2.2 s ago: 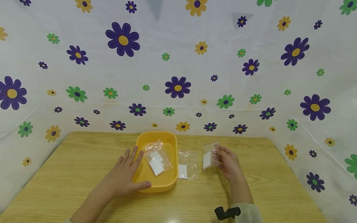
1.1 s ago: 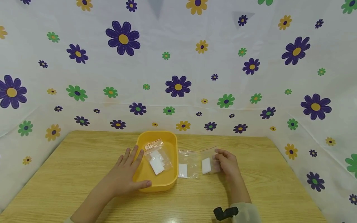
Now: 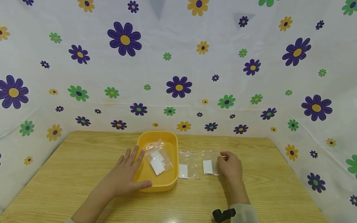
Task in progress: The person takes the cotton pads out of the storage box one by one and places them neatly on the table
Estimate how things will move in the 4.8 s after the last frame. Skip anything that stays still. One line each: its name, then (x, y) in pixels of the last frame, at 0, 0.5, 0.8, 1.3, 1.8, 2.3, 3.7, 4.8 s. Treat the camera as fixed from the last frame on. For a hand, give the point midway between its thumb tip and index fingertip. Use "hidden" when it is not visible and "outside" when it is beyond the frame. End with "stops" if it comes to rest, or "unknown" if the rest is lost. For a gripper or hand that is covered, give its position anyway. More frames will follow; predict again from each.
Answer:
cotton pad in clear zip bag: (159, 161) (159, 161) (159, 161) (159, 161) (159, 161) (159, 161) (159, 160) (149, 170)
right hand: (212, 152) (211, 151) (205, 149) (178, 148) (168, 148) (160, 146) (153, 143) (144, 160)

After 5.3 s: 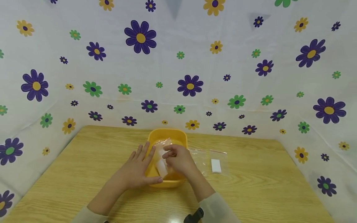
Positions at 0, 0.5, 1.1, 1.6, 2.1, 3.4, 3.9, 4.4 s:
cotton pad in clear zip bag: (164, 162) (175, 158) (186, 155) (194, 153) (205, 153) (231, 153) (239, 155) (240, 161)
right hand: (161, 152) (172, 147) (183, 145) (193, 145) (201, 144) (227, 145) (233, 147) (235, 150)

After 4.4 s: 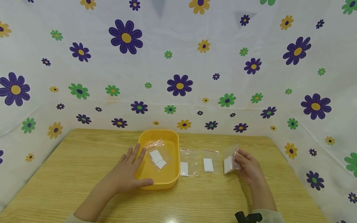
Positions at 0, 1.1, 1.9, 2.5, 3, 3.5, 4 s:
right hand: (226, 149) (225, 154) (218, 151) (180, 145) (169, 140) (159, 139) (157, 139)

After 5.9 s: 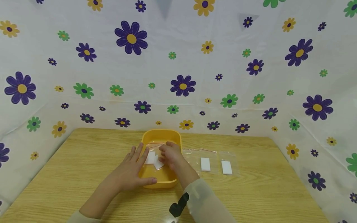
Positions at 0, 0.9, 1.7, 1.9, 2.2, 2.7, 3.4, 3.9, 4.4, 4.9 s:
cotton pad in clear zip bag: (153, 155) (152, 156) (159, 149) (162, 147) (165, 146) (172, 148) (185, 147) (193, 148) (201, 148) (212, 148)
right hand: (158, 143) (152, 148) (158, 140) (160, 138) (164, 138) (170, 140) (182, 140) (190, 140) (198, 141) (208, 141)

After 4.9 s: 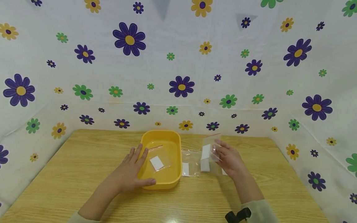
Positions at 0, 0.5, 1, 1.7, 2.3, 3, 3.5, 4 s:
cotton pad in clear zip bag: (211, 149) (222, 151) (231, 154) (241, 159) (245, 161) (247, 163) stops
right hand: (207, 142) (217, 143) (226, 145) (235, 150) (238, 153) (246, 155) (247, 154) (240, 149)

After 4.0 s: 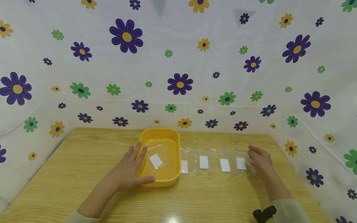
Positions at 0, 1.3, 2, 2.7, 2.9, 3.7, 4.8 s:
cotton pad in clear zip bag: (158, 156) (158, 156) (158, 156) (158, 156) (158, 156) (157, 157) (152, 159)
right hand: (239, 146) (182, 137) (161, 139) (155, 142) stops

